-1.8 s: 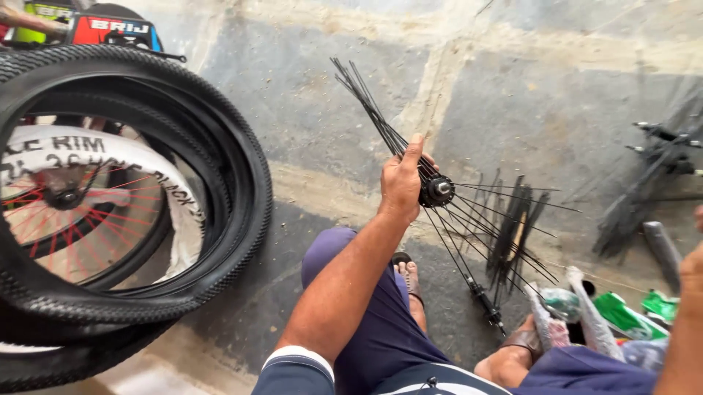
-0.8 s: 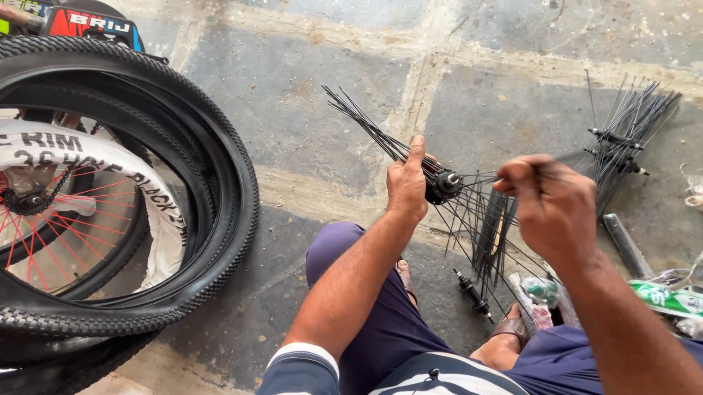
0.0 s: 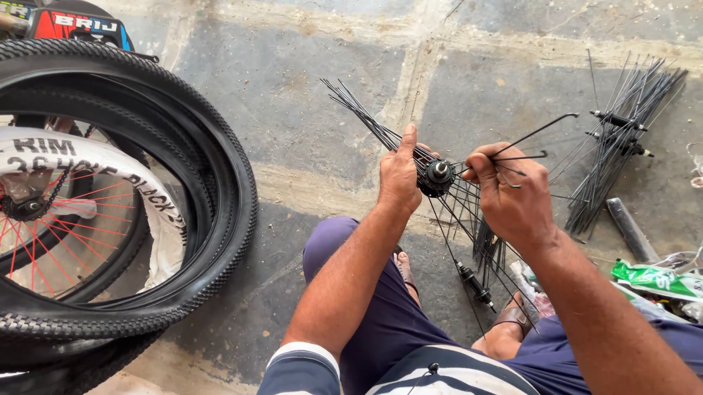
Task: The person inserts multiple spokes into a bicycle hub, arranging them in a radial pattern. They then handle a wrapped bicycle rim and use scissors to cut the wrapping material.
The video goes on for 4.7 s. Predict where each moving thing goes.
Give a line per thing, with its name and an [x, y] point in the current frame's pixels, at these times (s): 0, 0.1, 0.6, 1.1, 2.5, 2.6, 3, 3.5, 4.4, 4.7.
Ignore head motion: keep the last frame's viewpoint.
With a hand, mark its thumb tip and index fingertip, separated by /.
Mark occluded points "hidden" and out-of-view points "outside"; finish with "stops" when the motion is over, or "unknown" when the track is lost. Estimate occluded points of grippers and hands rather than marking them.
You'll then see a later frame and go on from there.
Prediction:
black bicycle hub threaded with spokes: [436, 177] [436, 176] [425, 177] [440, 168] [441, 159] [441, 160] [448, 165] [443, 160] [447, 153] [453, 157]
small bunch of black spokes: [503, 159] [501, 159] [556, 177] [531, 166] [555, 147] [555, 144] [505, 125] [539, 120] [549, 133] hidden
left hand: [407, 129]/[421, 147] [407, 128]/[421, 147] [393, 131]/[408, 150] [407, 124]/[422, 145] [407, 118]/[423, 139] [406, 118]/[422, 139] [417, 121]/[431, 145] [407, 116]/[423, 138] [411, 111]/[425, 131] [419, 114]/[433, 133]
right hand: [473, 155]/[473, 160] [473, 156]/[473, 161] [534, 162]/[521, 171] [494, 158]/[488, 161] [543, 137]/[530, 146] [544, 134]/[531, 144] [486, 142]/[487, 145] [497, 128]/[496, 127] [502, 130]/[499, 131] [477, 137]/[487, 127]

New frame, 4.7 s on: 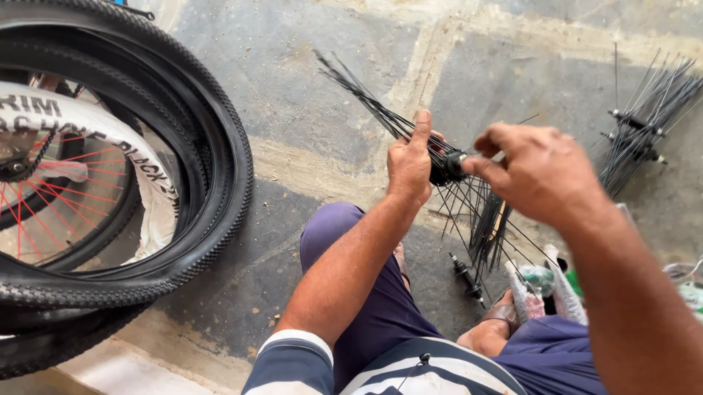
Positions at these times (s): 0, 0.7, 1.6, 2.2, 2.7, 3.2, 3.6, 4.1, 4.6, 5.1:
black bicycle hub threaded with spokes: [449, 167] [443, 111] [442, 156] [445, 163] [444, 161] [445, 163] [443, 160] [445, 162] [436, 155] [433, 158]
small bunch of black spokes: hidden [520, 186] [528, 186] [542, 186] [573, 184] [552, 183] [545, 195] [493, 179] [526, 190] [515, 222]
left hand: [419, 118]/[432, 139] [406, 70]/[419, 89] [405, 115]/[422, 136] [405, 122]/[423, 144] [405, 119]/[423, 141] [405, 122]/[422, 142] [404, 121]/[423, 142] [406, 122]/[425, 143] [395, 115]/[415, 130] [389, 119]/[409, 135]
right hand: [478, 156]/[489, 145] [508, 186]/[517, 185] unknown

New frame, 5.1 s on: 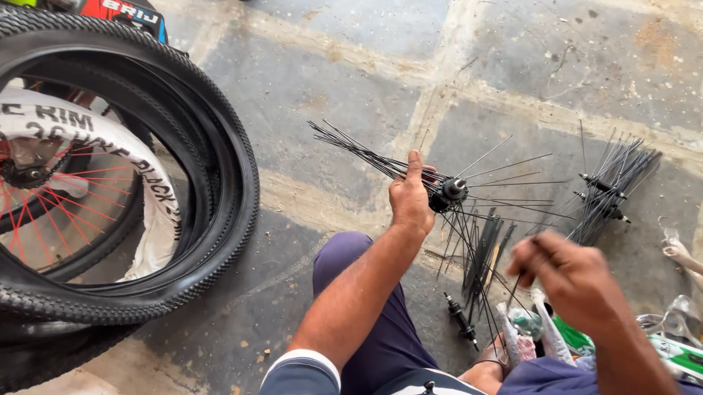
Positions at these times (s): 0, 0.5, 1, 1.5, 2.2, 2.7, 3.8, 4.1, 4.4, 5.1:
black bicycle hub threaded with spokes: [448, 194] [451, 195] [452, 195] [453, 196] [450, 196] [446, 195] [523, 224] [566, 222] [651, 144] [637, 145]
small bunch of black spokes: [533, 255] [575, 243] [505, 229] [487, 219] [474, 222] hidden hidden hidden hidden hidden
left hand: [410, 155]/[427, 171] [414, 155]/[430, 175] [415, 156]/[432, 176] [415, 157]/[431, 178] [413, 157]/[429, 176] [413, 156]/[427, 174] [549, 244]/[533, 229] [530, 196]/[535, 191] [481, 158]/[484, 160] [511, 157]/[513, 157]
right hand: [522, 252]/[517, 261] [566, 240]/[551, 237] [480, 218]/[474, 220] [471, 209]/[472, 209] [479, 227]/[474, 214] [475, 210]/[472, 202] [568, 209]/[565, 190] [644, 162]/[635, 168] outside [676, 175]/[675, 174]

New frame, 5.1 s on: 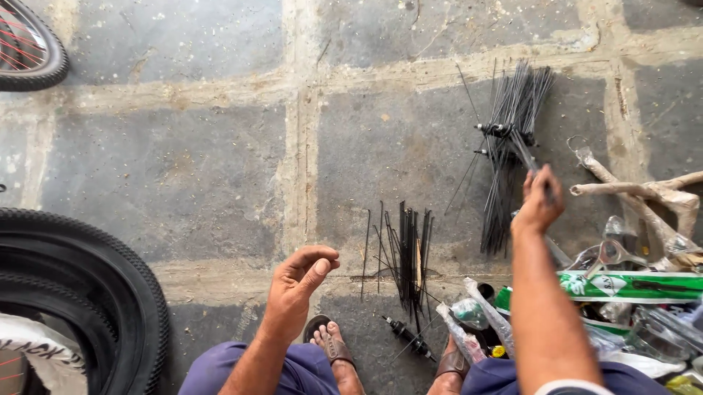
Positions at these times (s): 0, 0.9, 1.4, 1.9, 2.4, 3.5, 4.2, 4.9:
black bicycle hub threaded with spokes: [501, 131] [499, 153] stops
bare black bicycle hub with sprocket: [409, 338] [409, 338] [409, 338] [409, 338] [399, 344] [407, 361] [329, 322] [366, 374]
single loose spoke: [409, 345] [409, 345] [409, 345] [409, 309] [416, 275] [447, 273] stops
large bunch of black spokes: hidden hidden hidden hidden hidden [408, 253] [450, 251] [405, 387]
left hand: [325, 265]/[333, 256] [266, 272]/[278, 269] [271, 288]/[283, 286] [312, 296]/[317, 296] [388, 329]/[362, 330] [399, 329]/[396, 334] [343, 350]/[338, 341] outside
right hand: [546, 163]/[547, 159] [391, 274]/[400, 272] [406, 342]/[397, 335] [398, 308]/[400, 311] [411, 280]/[412, 273] [402, 254]/[401, 257] [439, 264]/[435, 267] outside/[397, 386]

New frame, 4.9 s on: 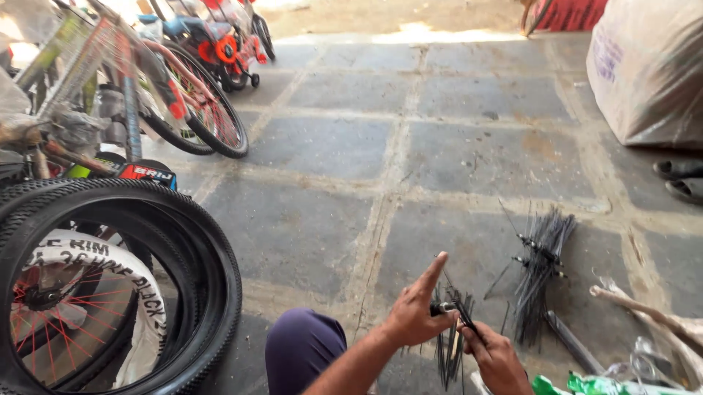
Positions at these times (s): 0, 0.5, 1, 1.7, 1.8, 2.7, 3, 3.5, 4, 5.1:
bare black bicycle hub with sprocket: [439, 312] [438, 315] [434, 338] [388, 283] [389, 283] [382, 277] [381, 277] [379, 277] [368, 271] [368, 268]
large bunch of black spokes: [468, 320] [473, 326] [468, 335] hidden hidden [442, 258] [438, 256] [420, 279] [421, 313] [387, 297]
left hand: [454, 320]/[444, 260] [452, 325]/[459, 264] [441, 341]/[450, 276] [394, 271]/[394, 265] [392, 270]/[396, 264] [386, 271]/[390, 262] [386, 272]/[389, 263] [379, 270]/[385, 263] [369, 263]/[375, 257] [369, 260]/[374, 253]
right hand: [466, 330]/[461, 326] [470, 332]/[468, 329] [462, 340]/[454, 339] unknown

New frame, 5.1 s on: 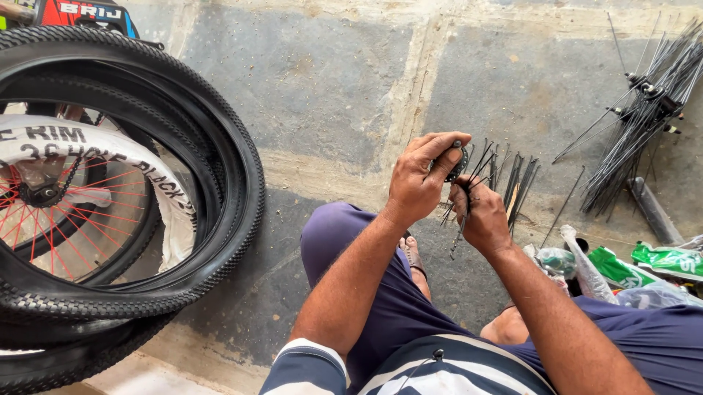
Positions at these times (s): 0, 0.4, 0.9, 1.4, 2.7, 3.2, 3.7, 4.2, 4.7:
large bunch of black spokes: [467, 189] [464, 195] [531, 208] [550, 185] [577, 164] [550, 167] [555, 165] [572, 170] [537, 166]
left hand: [460, 151]/[466, 138] [459, 151]/[466, 140] [460, 153]/[468, 141] [466, 158]/[474, 145] stops
right hand: [454, 188]/[455, 184] [450, 192]/[455, 189] [508, 193]/[498, 198] [517, 167]/[505, 171] [545, 143]/[532, 150] [514, 152]/[514, 154] [528, 149]/[520, 140] [543, 145]/[531, 140] [510, 147]/[502, 140]

